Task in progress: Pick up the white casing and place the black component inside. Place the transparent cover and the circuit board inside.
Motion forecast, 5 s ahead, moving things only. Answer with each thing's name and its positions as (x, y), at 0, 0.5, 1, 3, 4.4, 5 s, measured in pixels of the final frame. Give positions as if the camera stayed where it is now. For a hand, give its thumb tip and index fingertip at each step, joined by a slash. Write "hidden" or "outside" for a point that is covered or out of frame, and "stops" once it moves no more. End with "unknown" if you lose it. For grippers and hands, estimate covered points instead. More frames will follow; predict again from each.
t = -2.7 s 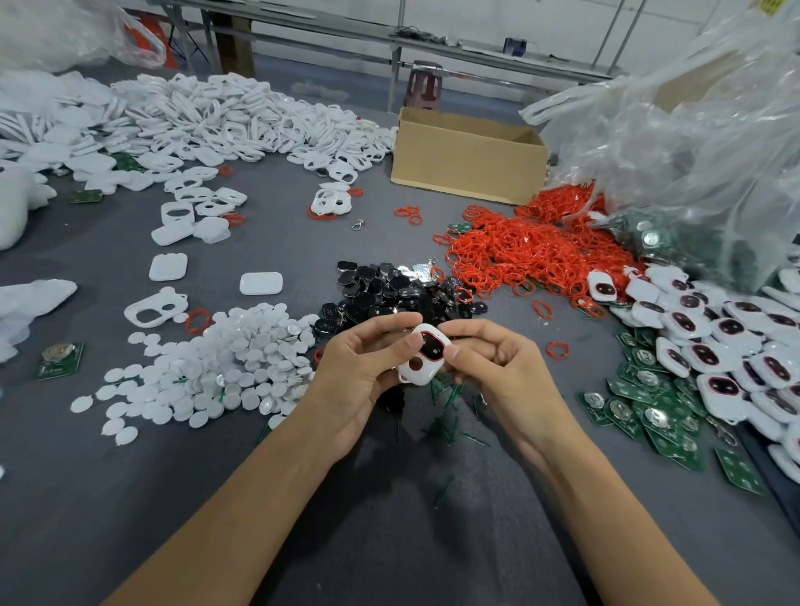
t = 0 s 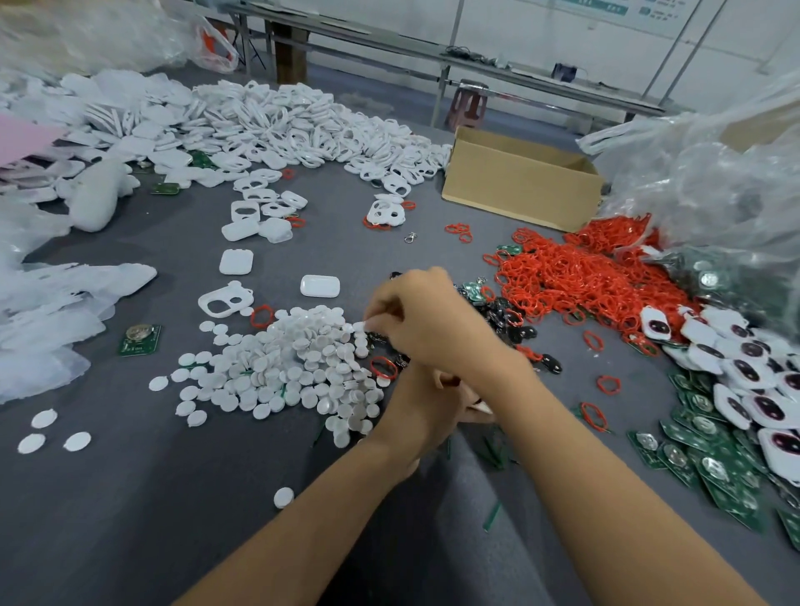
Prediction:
white casing with black and red insert: (481, 406) (474, 376) (477, 380) hidden (457, 356) (464, 355)
transparent plastic cover: hidden hidden hidden hidden (464, 342) (503, 338)
left hand: (465, 391)/(482, 378) (466, 375)/(478, 359) (468, 377)/(483, 365) unknown
right hand: (376, 319)/(369, 328) (482, 382)/(485, 361) (480, 382)/(477, 369) (233, 314)/(213, 320) (486, 356)/(468, 326) (515, 344)/(526, 321)

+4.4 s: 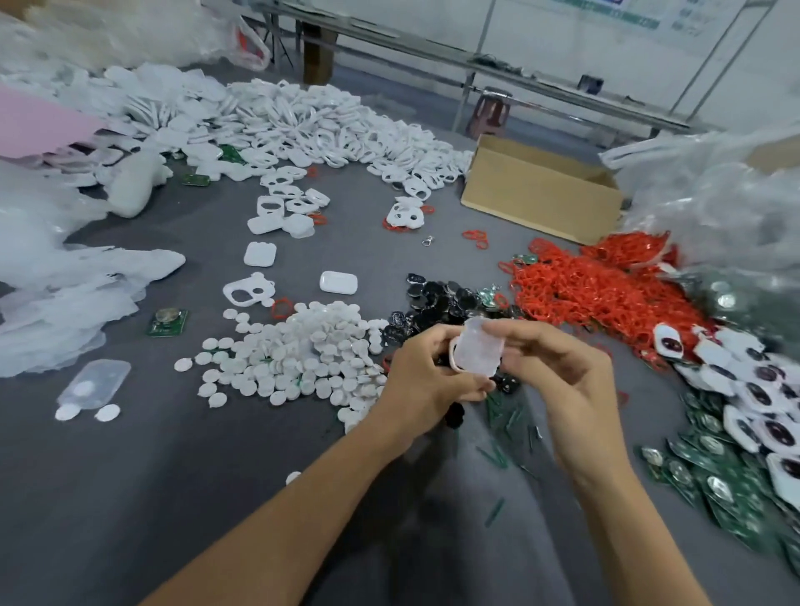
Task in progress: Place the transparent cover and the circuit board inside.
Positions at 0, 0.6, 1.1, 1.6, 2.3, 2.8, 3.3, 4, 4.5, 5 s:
transparent plastic cover: (479, 345) (517, 344) (487, 349) (482, 359) (483, 361) (478, 357) (470, 351) (464, 350) (468, 347) (461, 352)
left hand: (488, 382)/(480, 339) (498, 390)/(487, 341) (498, 385)/(485, 335) (497, 383)/(480, 340) (497, 387)/(481, 342) (494, 379)/(477, 339) (492, 377)/(472, 335) (489, 375)/(472, 336) (480, 363)/(470, 328) (455, 354)/(464, 335)
right hand: (500, 360)/(484, 330) (528, 351)/(541, 329) (496, 336)/(483, 326) (487, 339)/(473, 340) (490, 339)/(474, 341) (477, 340)/(466, 333) (481, 347)/(478, 345) (465, 350)/(461, 345) (615, 352)/(585, 337) (613, 360)/(588, 349)

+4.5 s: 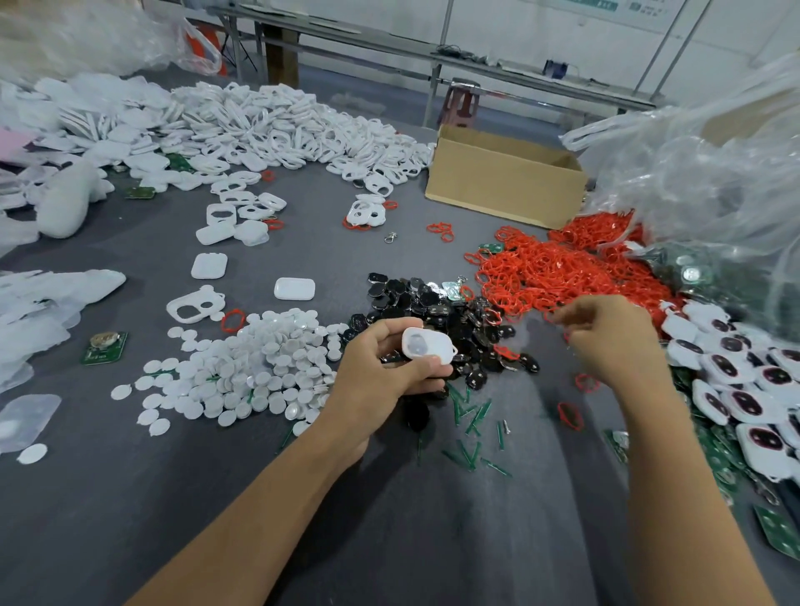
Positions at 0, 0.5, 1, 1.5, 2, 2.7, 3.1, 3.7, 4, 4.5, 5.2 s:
white casing with black and red insert: (428, 346) (422, 352) (421, 352) (423, 350) (419, 350) (422, 353) (417, 344) (407, 334) (409, 336) stops
transparent plastic cover: (426, 345) (421, 350) (420, 350) (422, 348) (418, 349) (421, 351) (416, 343) (401, 333) (400, 334) (410, 336) (410, 336)
green circuit board: hidden hidden hidden hidden hidden (621, 414) (488, 331) (427, 317) (423, 333) (426, 323) (419, 319)
left hand: (439, 360)/(427, 324) (415, 353)/(423, 332) (415, 353)/(422, 333) (424, 350)/(423, 330) (418, 352)/(420, 331) (420, 354)/(423, 333) (415, 346)/(413, 323) (422, 345)/(407, 312) (421, 349)/(410, 314) (423, 349)/(409, 316) (428, 351)/(410, 318)
right hand: (579, 335)/(548, 323) (579, 343)/(554, 335) (532, 362)/(527, 348) (543, 326)/(519, 316) (625, 409)/(617, 386) (611, 440)/(619, 413) (479, 333)/(480, 321) (429, 335)/(436, 310) (428, 342)/(430, 324) (438, 325)/(433, 320) (432, 321)/(425, 314)

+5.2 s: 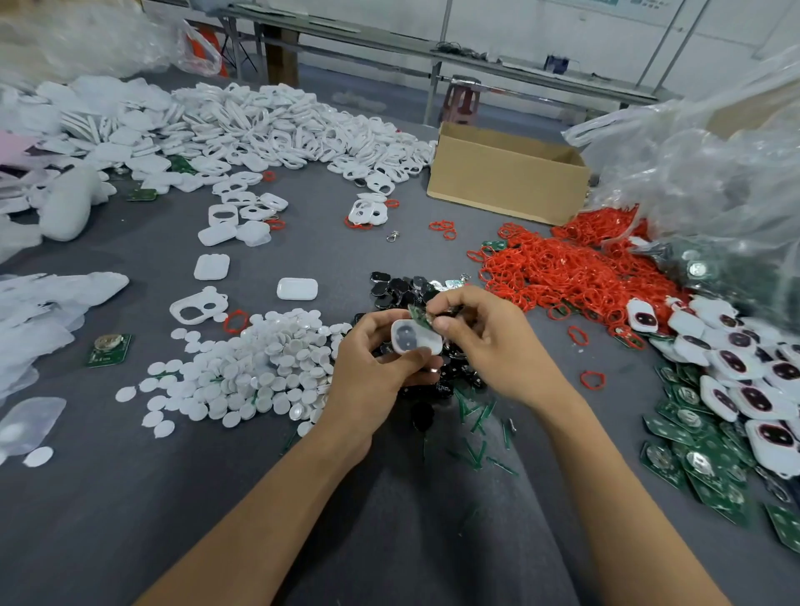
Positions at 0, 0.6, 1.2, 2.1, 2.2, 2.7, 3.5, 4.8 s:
green circuit board: (422, 319) (412, 335) (413, 335) (418, 344) (414, 341) (396, 331) (413, 335) (400, 339)
white back cover: (296, 289) (296, 289) (296, 289) (296, 289) (296, 289) (302, 267) (438, 294) (422, 330)
left hand: (432, 351)/(413, 317) (432, 352)/(414, 317) (433, 353)/(414, 316) (407, 322)/(417, 319) (398, 334)/(416, 331) (408, 324)/(414, 318) (416, 330)/(411, 317) (369, 305)/(415, 317)
right hand: (435, 320)/(429, 313) (422, 332)/(421, 322) (422, 333)/(422, 321) (334, 279)/(325, 276) (303, 291)/(290, 277) (302, 262)/(286, 253) (436, 281)/(438, 267) (422, 351)/(414, 315)

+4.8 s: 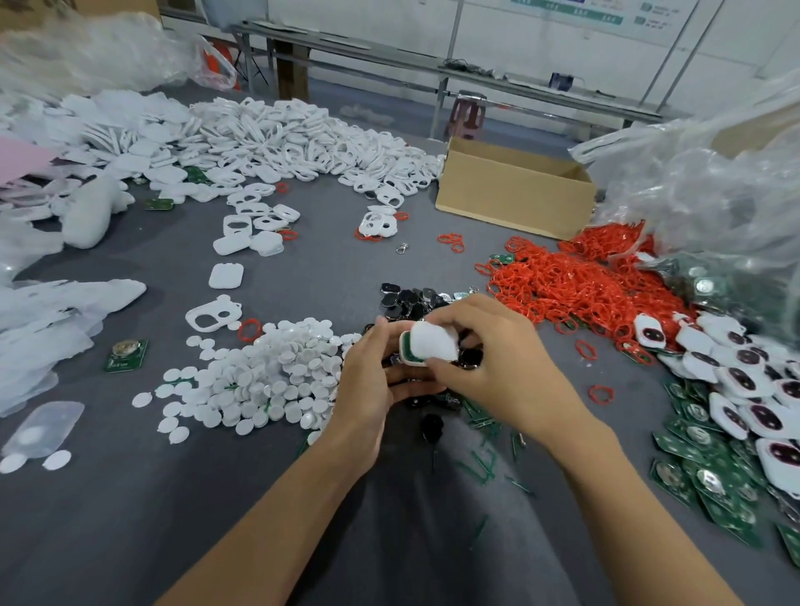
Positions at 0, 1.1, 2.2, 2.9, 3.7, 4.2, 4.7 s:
white casing with black and red insert: (422, 351) (426, 357) (438, 342) (425, 339) (429, 341) (540, 343) outside
left hand: (381, 316)/(426, 329) (410, 330)/(436, 338) (435, 344)/(437, 331) (420, 340)/(421, 315) (420, 348)/(424, 311) (426, 344)/(426, 310) (415, 342)/(424, 311)
right hand: (433, 363)/(425, 327) (419, 355)/(410, 325) (442, 329)/(446, 340) (440, 347)/(438, 318) (429, 351)/(428, 356) (542, 357)/(535, 353) outside

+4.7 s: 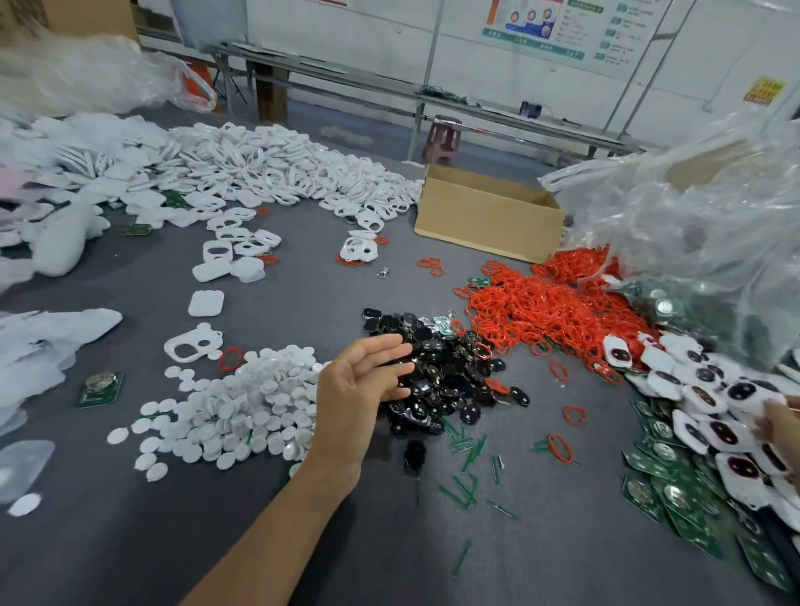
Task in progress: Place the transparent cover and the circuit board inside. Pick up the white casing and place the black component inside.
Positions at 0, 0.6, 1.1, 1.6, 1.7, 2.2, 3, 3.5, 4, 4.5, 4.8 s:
empty white casing with cutouts: (359, 250) (359, 250) (357, 252) (374, 262) (397, 295) (418, 388) (423, 401) (412, 402) (420, 399) (417, 391) (416, 390)
red oval ring: hidden hidden hidden hidden hidden hidden (473, 380) (428, 378) (437, 400) (437, 388) (440, 390)
left hand: (396, 368)/(404, 338) (402, 383)/(423, 363) (394, 383)/(415, 382) (398, 356)/(409, 337) (390, 341)/(377, 312) (416, 374)/(424, 369) (423, 385)/(440, 386) (418, 360)/(430, 378) (429, 379)/(436, 379) (436, 386)/(441, 383) (433, 387)/(440, 383)
right hand: (771, 464)/(761, 458) (447, 289)/(434, 283) (363, 258)/(369, 257) (382, 258)/(386, 253) (397, 291)/(399, 268) (490, 351)/(481, 350) (469, 385)/(467, 380) (428, 389)/(426, 376) (444, 387)/(435, 377) (445, 387)/(441, 376) (444, 395)/(440, 381)

